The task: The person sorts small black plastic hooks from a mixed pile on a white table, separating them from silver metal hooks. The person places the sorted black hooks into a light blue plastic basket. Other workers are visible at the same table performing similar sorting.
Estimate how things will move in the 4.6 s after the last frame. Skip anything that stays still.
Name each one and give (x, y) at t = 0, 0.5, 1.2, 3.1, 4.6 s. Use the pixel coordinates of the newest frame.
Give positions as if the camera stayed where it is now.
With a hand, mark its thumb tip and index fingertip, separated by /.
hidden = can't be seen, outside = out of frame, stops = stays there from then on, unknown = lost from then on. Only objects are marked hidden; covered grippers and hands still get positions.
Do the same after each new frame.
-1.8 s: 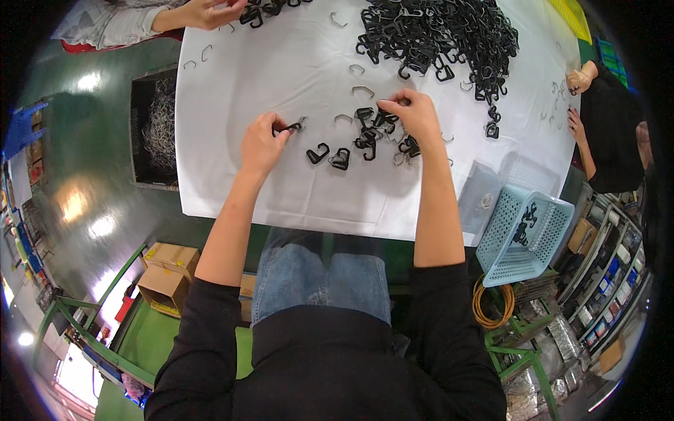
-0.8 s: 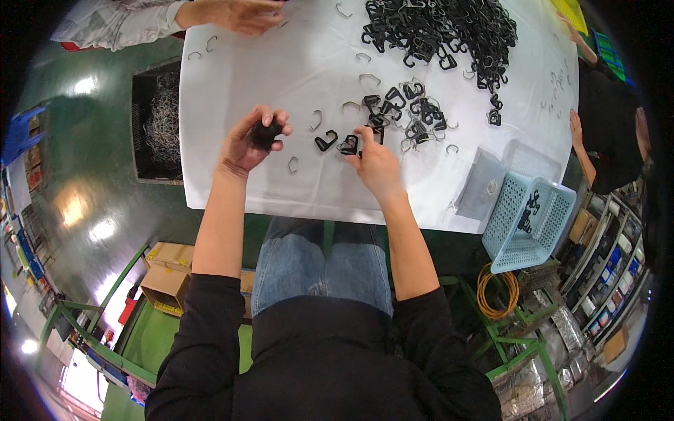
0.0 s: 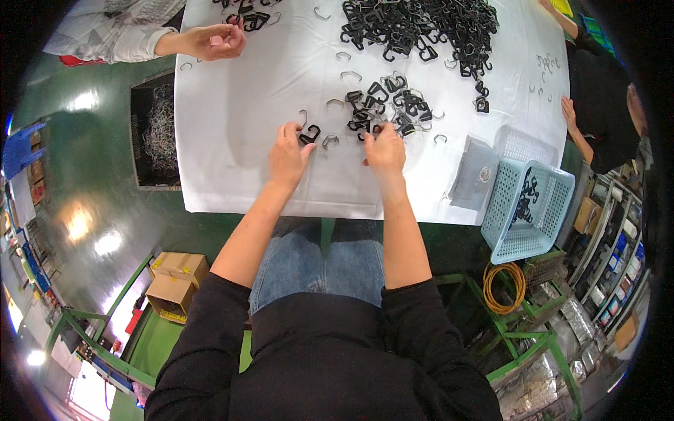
handful of black plastic hooks: (377, 131) (424, 147) (510, 211) hidden hidden
handful of black plastic hooks: hidden hidden hidden (455, 129) (433, 111)
left hand: (311, 142)/(300, 130) (295, 134)/(295, 130) (383, 151)/(381, 143) (341, 106)/(344, 100) (418, 117)/(409, 109)
right hand: (368, 133)/(380, 133) (412, 138)/(417, 143) (510, 206)/(507, 209) (445, 105)/(439, 108) (420, 118)/(423, 111)

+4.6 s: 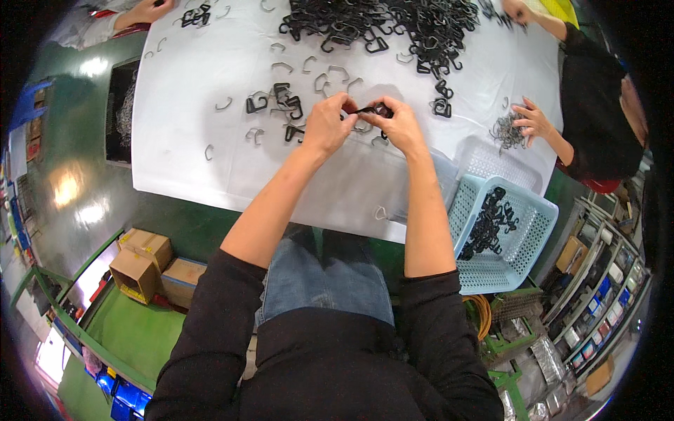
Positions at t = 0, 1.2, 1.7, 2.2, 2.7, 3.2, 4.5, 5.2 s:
handful of black plastic hooks: (380, 111) (318, 109) (431, 156) (496, 219) hidden hidden hidden hidden
handful of black plastic hooks: hidden (225, 117) (231, 118) (237, 119) (243, 120) (251, 125) (284, 80) (406, 114)
black plastic hook: (256, 104) (256, 104) (262, 94) (261, 88) (256, 109) (257, 115) hidden hidden
left hand: (360, 116)/(350, 106) (223, 91)/(236, 96) (265, 105)/(260, 109) (269, 91)/(255, 83) (254, 100)/(251, 102) (231, 109)/(243, 109) (295, 78)/(286, 78) (426, 128)/(419, 122)
right hand: (362, 116)/(369, 110) (315, 114)/(322, 102) (420, 157)/(426, 157) (493, 217)/(504, 214) (327, 110)/(338, 110) (372, 118)/(373, 114) (346, 118)/(355, 119) (497, 230)/(496, 233)

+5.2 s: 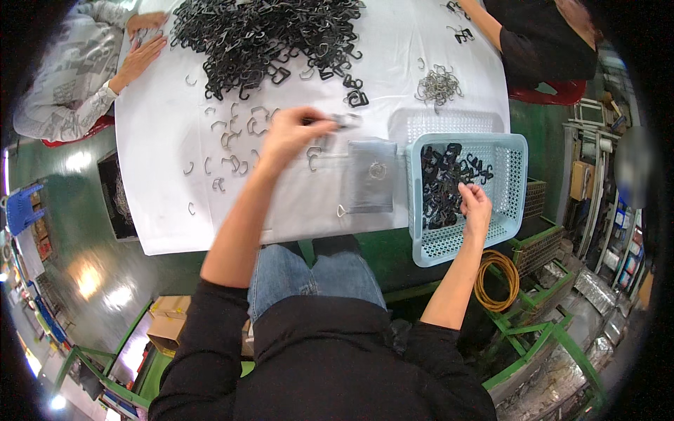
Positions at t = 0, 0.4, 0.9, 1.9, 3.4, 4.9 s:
black plastic hook: (357, 99) (357, 99) (359, 107) (455, 181) hidden hidden
pile of silver metal hooks: (238, 142) (238, 142) (238, 142) (238, 142) (221, 176) (208, 183)
left hand: (334, 125)/(330, 123) (425, 123)/(417, 108) (351, 90)/(341, 85) (395, 128)/(397, 126) (219, 198)/(233, 179) (253, 160)/(246, 140)
right hand: (461, 184)/(463, 187) (467, 179)/(477, 170) (350, 113)/(361, 107) (445, 173)/(448, 175) (371, 103)/(408, 97) (188, 126)/(185, 124)

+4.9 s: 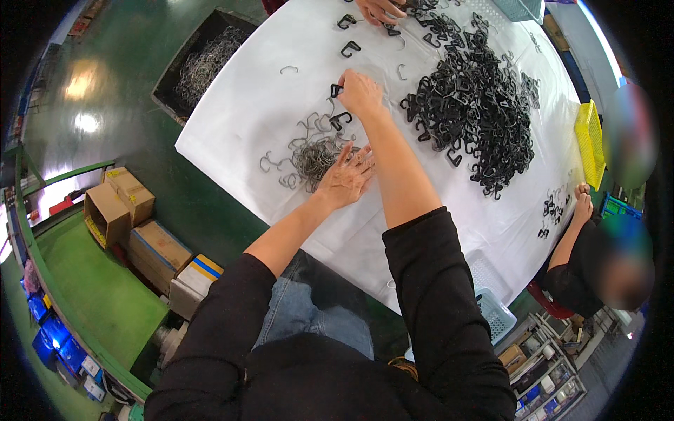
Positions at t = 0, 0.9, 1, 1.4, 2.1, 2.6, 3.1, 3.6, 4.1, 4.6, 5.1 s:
pile of silver metal hooks: (316, 158) (306, 161) (306, 161) (306, 160) (232, 62) hidden hidden hidden hidden hidden hidden
small cluster of silver metal hooks: hidden hidden hidden hidden (336, 126) (341, 133) (282, 80) hidden hidden hidden hidden
black plastic hook: (336, 91) (365, 119) (364, 118) hidden hidden hidden hidden hidden hidden hidden hidden
black plastic hook: (340, 121) (340, 121) (340, 121) (350, 128) (388, 152) (405, 194) (398, 217) (461, 321) hidden hidden hidden
batch of mixed black and silver hooks: hidden hidden hidden hidden hidden hidden hidden hidden hidden (424, 142) (408, 158)
left hand: (367, 182)/(379, 161) (313, 223)/(331, 210) (312, 236)/(332, 223) (325, 220)/(344, 207) (253, 79)/(261, 62) (385, 118)/(391, 93) (310, 95)/(314, 71) (231, 41)/(230, 33) (405, 58)/(395, 55) (420, 129)/(414, 128) (362, 112)/(362, 103)
right hand: (344, 90)/(343, 84) (360, 113)/(359, 111) (352, 110)/(356, 113) (355, 126)/(357, 119) (385, 155)/(395, 157) (399, 198)/(407, 200) (391, 219)/(397, 218) (461, 316)/(460, 323) (490, 291)/(499, 288) (402, 142)/(423, 133) (435, 231)/(447, 224)

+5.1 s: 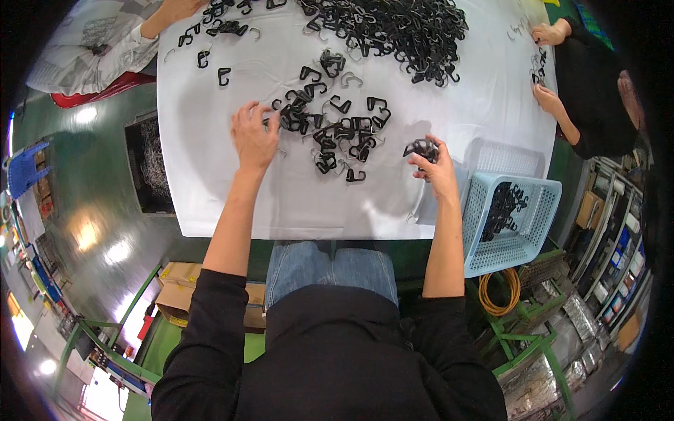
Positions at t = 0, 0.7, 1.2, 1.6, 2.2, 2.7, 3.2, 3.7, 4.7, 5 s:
handful of black plastic hooks: (422, 151) (410, 118) (452, 153) (389, 134) (428, 144) (438, 150) (424, 137) (406, 114) hidden hidden
handful of black plastic hooks: hidden (380, 111) (371, 111) (363, 123) (387, 143) (388, 141) hidden hidden hidden hidden
left hand: (272, 113)/(265, 107) (380, 118)/(376, 98) (377, 114)/(377, 106) (360, 112)/(362, 113) (390, 145)/(380, 136) (391, 154)/(388, 139) (395, 151)/(397, 139) (378, 118)/(368, 109) (444, 157)/(447, 139) (389, 150)/(389, 136)
right hand: (415, 154)/(426, 137) (401, 121)/(413, 110) (455, 141)/(450, 136) (384, 137)/(397, 138) (422, 145)/(422, 133) (436, 136)/(439, 131) (421, 127)/(421, 128) (405, 112)/(406, 101) (489, 187)/(491, 180) (404, 158)/(406, 149)

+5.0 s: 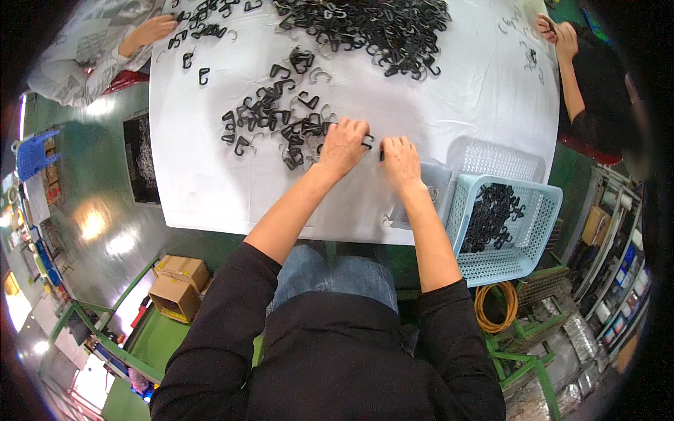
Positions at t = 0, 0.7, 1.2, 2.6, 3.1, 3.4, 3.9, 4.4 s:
handful of black plastic hooks: hidden (278, 72) (278, 76) (325, 73) (224, 101) (238, 102) (257, 104) (263, 140)
handful of black plastic hooks: (382, 153) (310, 63) (329, 73) (348, 99) (326, 90) (326, 89) (327, 101) (326, 109)
left hand: (366, 148)/(365, 133) (277, 67)/(269, 73) (279, 79)/(281, 76) (326, 73)/(315, 68) (229, 80)/(241, 74) (251, 88)/(258, 86) (268, 104)/(261, 106) (276, 136)/(282, 133)
right hand: (383, 158)/(385, 148) (310, 64)/(317, 57) (318, 78)/(327, 71) (334, 104)/(336, 101) (306, 99)/(320, 101) (302, 90)/(315, 84) (315, 104)/(333, 94) (326, 106)/(336, 96)

